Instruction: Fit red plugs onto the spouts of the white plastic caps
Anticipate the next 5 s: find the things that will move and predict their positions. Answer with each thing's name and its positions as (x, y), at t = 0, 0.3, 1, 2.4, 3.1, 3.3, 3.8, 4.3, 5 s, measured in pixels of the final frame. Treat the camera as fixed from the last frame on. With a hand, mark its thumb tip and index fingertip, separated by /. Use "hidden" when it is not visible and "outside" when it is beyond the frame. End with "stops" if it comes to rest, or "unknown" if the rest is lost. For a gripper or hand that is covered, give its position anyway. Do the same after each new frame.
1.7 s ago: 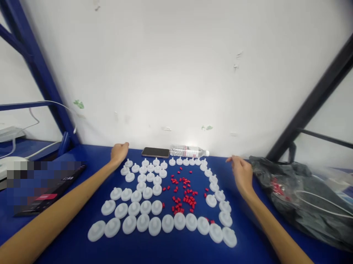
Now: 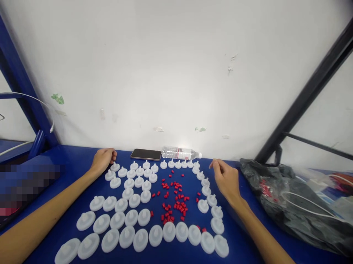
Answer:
white plastic spout cap: (115, 167) (115, 167) (115, 168) (147, 190) (149, 200) (149, 197) (152, 204) (153, 207) (143, 184)
small red plug: hidden hidden hidden (162, 191) (162, 198) (161, 195) (161, 206) (160, 209) (152, 184)
right hand: (214, 160)/(211, 170) (209, 163)/(207, 172) (176, 180)/(175, 180) (156, 195)/(160, 193) (156, 202)/(158, 201) (158, 200)/(157, 198) (156, 214)/(160, 200) (154, 214)/(160, 210) (162, 199)/(168, 194)

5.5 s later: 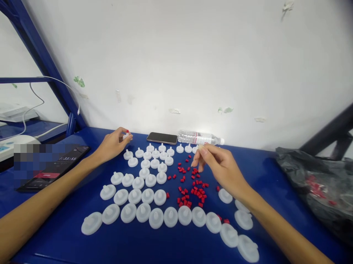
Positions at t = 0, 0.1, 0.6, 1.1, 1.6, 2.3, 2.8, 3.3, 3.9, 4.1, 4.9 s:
white plastic spout cap: (126, 136) (126, 139) (127, 145) hidden hidden hidden (128, 145) stops
small red plug: (127, 132) (128, 134) hidden hidden hidden hidden (126, 140) stops
white plastic spout cap: (128, 155) (128, 155) (128, 155) (128, 155) (127, 145) (139, 147) (158, 165) (162, 173) (166, 176) (164, 176) (155, 161)
small red plug: hidden hidden hidden hidden hidden (181, 167) (175, 170) (174, 176) (174, 181) (174, 180) (166, 160)
left hand: (134, 136)/(130, 136) (134, 139)/(129, 138) (132, 142)/(130, 142) (131, 152)/(130, 151) (133, 141)/(125, 144) (148, 148)/(151, 146) (160, 170)/(170, 157) (164, 180)/(174, 160) (159, 179)/(180, 168) (157, 180)/(173, 170) (158, 163)/(162, 153)
right hand: (198, 147)/(195, 163) (198, 147)/(195, 163) (194, 151)/(193, 166) (185, 179)/(182, 179) (185, 175)/(184, 179) (178, 169)/(181, 170) (177, 173)/(174, 173) (173, 177)/(170, 177) (181, 180)/(178, 196) (181, 181)/(181, 199) (180, 172)/(181, 174)

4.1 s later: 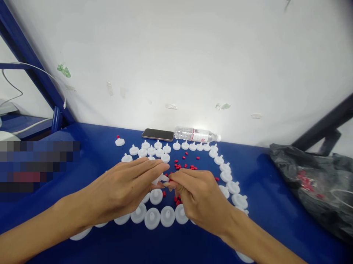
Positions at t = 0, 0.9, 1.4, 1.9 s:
white plastic spout cap: (160, 177) (152, 159) (110, 139) (112, 141)
small red plug: (170, 179) (162, 158) (111, 133) hidden
left hand: (153, 180)/(170, 169) (153, 161)/(158, 151) (113, 137)/(112, 135) (116, 137)/(113, 134)
right hand: (179, 179)/(179, 199) (177, 171)/(178, 173) (192, 158)/(196, 171) (190, 160)/(192, 169)

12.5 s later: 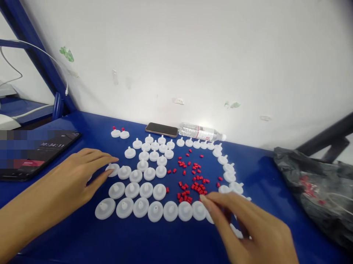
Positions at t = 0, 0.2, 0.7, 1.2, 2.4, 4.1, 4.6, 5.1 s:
white plastic spout cap: (113, 170) (113, 170) (111, 166) (107, 156) (159, 196) (159, 200) (160, 201) (138, 190)
small red plug: hidden hidden hidden hidden (187, 195) (172, 198) (160, 193) (149, 187)
left hand: (113, 168)/(117, 160) (111, 166)/(115, 164) (115, 163)/(115, 156) (110, 158)/(117, 145) (156, 204)/(160, 178) (145, 206)/(163, 192) (139, 209)/(167, 196) (134, 189)/(145, 178)

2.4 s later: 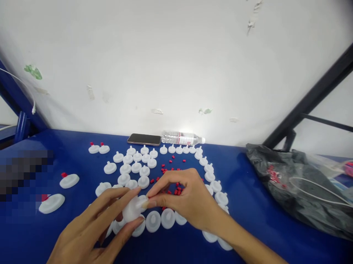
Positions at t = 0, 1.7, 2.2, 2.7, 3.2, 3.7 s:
white plastic spout cap: (134, 208) (136, 213) (137, 214) (111, 206) (73, 179) (82, 183)
small red plug: (149, 202) (145, 208) (132, 205) (120, 201) (76, 171) (78, 176)
left hand: (135, 218)/(138, 190) (125, 223)/(142, 204) (119, 228)/(146, 207) (111, 207)/(122, 193) (82, 173)/(77, 173) (86, 171)/(86, 168)
right hand: (140, 204)/(145, 202) (146, 213)/(150, 228) (152, 215)/(152, 228) (143, 206)/(160, 215) (188, 157)/(199, 173) (185, 160)/(198, 176)

